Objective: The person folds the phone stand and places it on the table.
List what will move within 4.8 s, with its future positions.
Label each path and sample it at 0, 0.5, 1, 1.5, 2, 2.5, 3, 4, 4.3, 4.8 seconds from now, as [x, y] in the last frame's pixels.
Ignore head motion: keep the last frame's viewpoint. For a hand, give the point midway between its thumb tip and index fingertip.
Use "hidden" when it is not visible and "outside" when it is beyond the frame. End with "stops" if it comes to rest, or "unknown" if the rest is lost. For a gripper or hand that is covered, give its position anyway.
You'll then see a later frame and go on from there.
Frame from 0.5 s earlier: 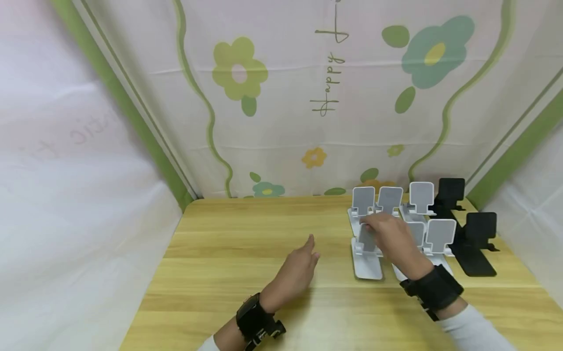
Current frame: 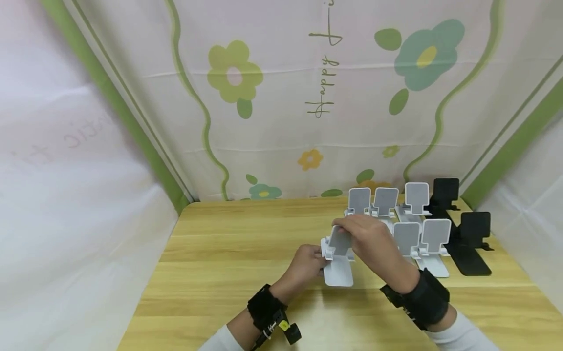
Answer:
white folding phone stand: [338, 256] [327, 248] [332, 251] [328, 249] [319, 232] [317, 233] [322, 239] [326, 236] [325, 231] [283, 220]
left hand: [333, 259] [325, 254] [328, 255] [324, 252] [315, 235] [310, 233] [315, 238] [327, 238] [327, 247] [280, 235]
right hand: [338, 229] [329, 237] [332, 231] [331, 224] [319, 245] [330, 229] [332, 237] [333, 239] [330, 242] [353, 230]

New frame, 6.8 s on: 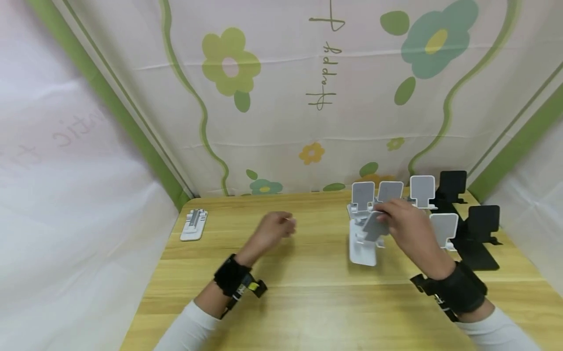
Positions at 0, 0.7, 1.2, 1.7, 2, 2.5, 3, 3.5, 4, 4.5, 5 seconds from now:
white folding phone stand: [368, 237] [338, 235] [340, 235] [340, 235] [337, 236] [324, 219] [325, 223] [330, 226] [331, 229] [331, 223] [289, 210]
left hand: [291, 219] [326, 243] [332, 244] [329, 243] [326, 240] [315, 221] [317, 222] [320, 220] [322, 224] [332, 234] [288, 221]
right hand: [378, 215] [345, 213] [342, 218] [344, 208] [343, 213] [326, 240] [338, 217] [339, 223] [340, 229] [336, 231] [360, 218]

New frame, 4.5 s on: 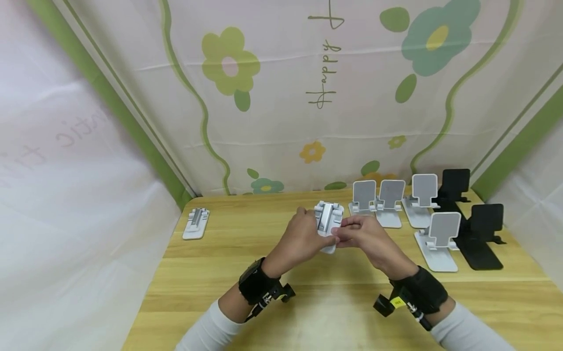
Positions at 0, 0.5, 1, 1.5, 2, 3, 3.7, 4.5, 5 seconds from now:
white folding phone stand: [329, 222] [288, 209] [225, 217] [225, 219] [222, 219] stops
white folding phone stand: [441, 241] [441, 241] [441, 241] [441, 241] [431, 242] [346, 234] [340, 224] [333, 226] [324, 212]
left hand: [332, 233] [288, 220] [227, 225] [225, 230] [232, 221] [336, 244] [332, 241] [324, 235] [317, 222]
right hand: [336, 230] [360, 217] [423, 214] [429, 220] [432, 220] [355, 215] [345, 208] [344, 209] [326, 231]

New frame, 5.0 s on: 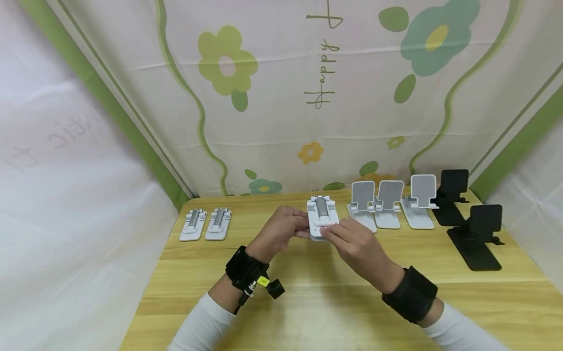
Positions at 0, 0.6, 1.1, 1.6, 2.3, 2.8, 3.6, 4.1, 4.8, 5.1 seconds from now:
white folding phone stand: [323, 216] [321, 218] [324, 220] [326, 222] [311, 213] [251, 215] [248, 219] stops
black folding phone stand: [479, 238] [479, 238] [479, 238] [479, 238] [479, 238] [479, 238] [474, 237] [402, 224] [350, 229] [348, 219]
left hand: [316, 223] [312, 223] [315, 218] [320, 222] [307, 228] [252, 229] [248, 229] [308, 224] [338, 239] [339, 235]
right hand: [325, 232] [335, 214] [334, 222] [338, 225] [349, 217] [460, 206] [484, 212] [417, 206] [364, 204] [354, 195]

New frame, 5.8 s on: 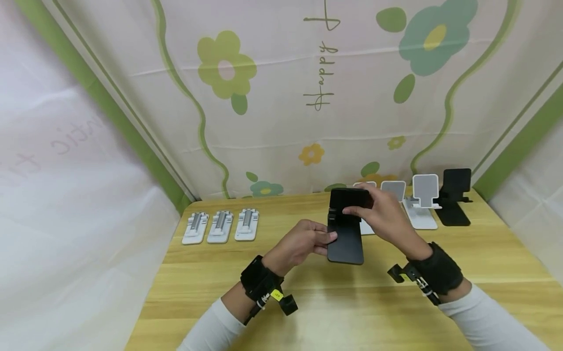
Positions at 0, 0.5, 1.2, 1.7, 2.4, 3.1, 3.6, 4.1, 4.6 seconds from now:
black folding phone stand: [346, 225] [333, 221] [321, 208] [325, 211] [327, 218] [328, 215] [282, 212] [277, 219] [276, 220]
white folding phone stand: [365, 214] [365, 214] [365, 214] [365, 214] [365, 214] [365, 214] [365, 214] [365, 214] [354, 206]
left hand: [340, 239] [328, 235] [316, 212] [318, 216] [318, 219] [328, 227] [284, 225] [279, 235] [280, 230]
right hand: [349, 202] [346, 196] [324, 228] [338, 208] [338, 223] [335, 226] [360, 199] [361, 188] [362, 186]

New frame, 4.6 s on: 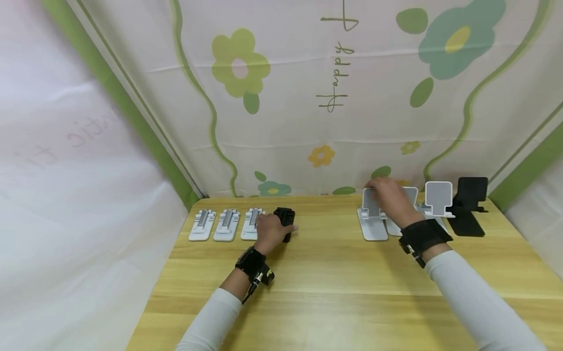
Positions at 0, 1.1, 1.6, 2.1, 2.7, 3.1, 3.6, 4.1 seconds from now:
white folding phone stand: [372, 214] [352, 217] [361, 217] [362, 222] [350, 220] [343, 215] [336, 205] [338, 207]
left hand: [287, 232] [337, 236] [343, 240] [343, 242] [334, 237] [332, 224] [327, 214] [326, 214]
right hand: [373, 190] [353, 193] [352, 203] [351, 202] [357, 199] [344, 217] [334, 224] [346, 208]

